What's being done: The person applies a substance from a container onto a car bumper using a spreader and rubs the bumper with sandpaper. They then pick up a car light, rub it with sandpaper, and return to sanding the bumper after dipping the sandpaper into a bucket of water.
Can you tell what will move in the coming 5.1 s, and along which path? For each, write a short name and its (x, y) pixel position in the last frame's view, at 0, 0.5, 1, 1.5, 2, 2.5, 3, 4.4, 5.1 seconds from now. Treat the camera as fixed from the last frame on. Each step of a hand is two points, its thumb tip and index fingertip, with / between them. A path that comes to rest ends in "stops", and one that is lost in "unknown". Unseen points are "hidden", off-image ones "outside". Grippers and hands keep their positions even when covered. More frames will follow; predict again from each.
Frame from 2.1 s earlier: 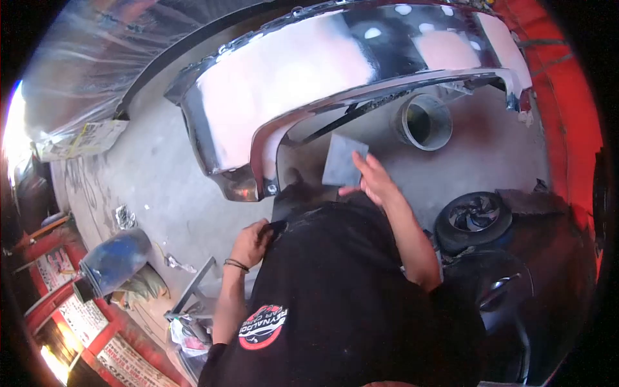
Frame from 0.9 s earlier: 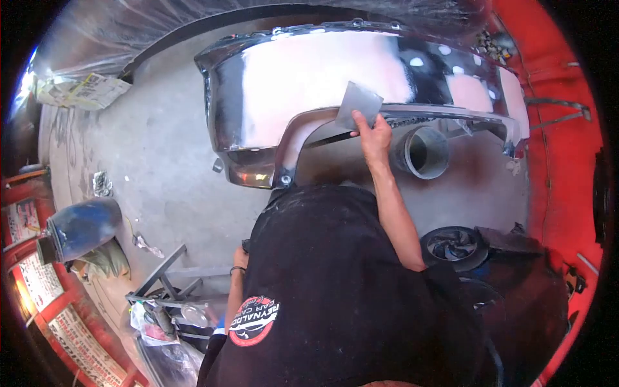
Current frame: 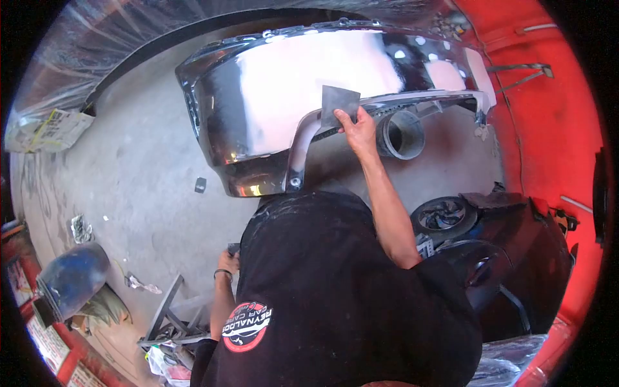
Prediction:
small metal spreader: (339, 105) (348, 146) (438, 127) (469, 101) (467, 100) (462, 96) (454, 94) (263, 219) (244, 251)
large metal spreader plate: (233, 250) (271, 236) (334, 211) (359, 227) (374, 219) (369, 215) (366, 206) (295, 266) (257, 320)
left hand: (240, 251)/(238, 252) (255, 242)/(251, 239) (339, 219)/(330, 218) (366, 232)/(363, 232) (380, 224)/(377, 225) (374, 223)/(373, 221) (371, 216)/(368, 211) (295, 278)/(284, 274) (257, 320)/(243, 324)
right hand: (338, 111)/(342, 106) (357, 155)/(358, 146) (441, 128)/(436, 127) (464, 104)/(462, 103) (468, 102)/(465, 100) (466, 98)/(466, 95) (452, 101)/(450, 97) (271, 217)/(258, 212) (240, 252)/(243, 248)

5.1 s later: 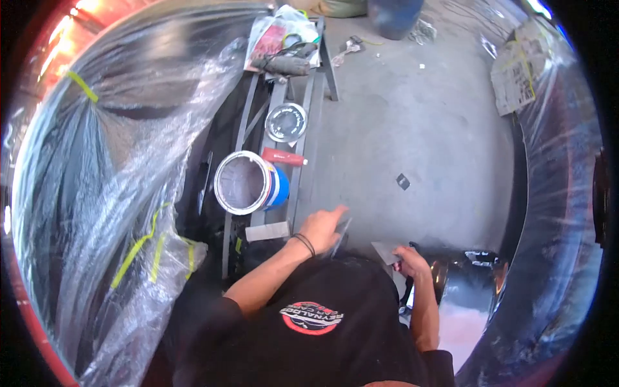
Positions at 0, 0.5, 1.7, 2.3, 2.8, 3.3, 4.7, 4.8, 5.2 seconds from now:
small metal spreader: (389, 253) (409, 160) (338, 113) hidden hidden (220, 183) (258, 141) (261, 116) (262, 139)
large metal spreader plate: (338, 239) (311, 188) (299, 271) (288, 297) (272, 318) (216, 265) (182, 191) (177, 200) (205, 216)
left hand: (339, 241)/(337, 215) (303, 172)/(311, 175) (298, 275)/(297, 276) (286, 295)/(290, 295) (267, 316)/(271, 311) (209, 269)/(209, 260) (167, 200)/(172, 185) (161, 208)/(164, 193) (189, 225)/(193, 211)
right hand: (393, 252)/(389, 251) (411, 161)/(411, 157) (345, 109)/(336, 102) (235, 182)/(234, 178) (253, 188)/(255, 183) (214, 183)/(216, 167) (269, 139)/(240, 143) (266, 125)/(251, 107) (286, 98)/(246, 113)

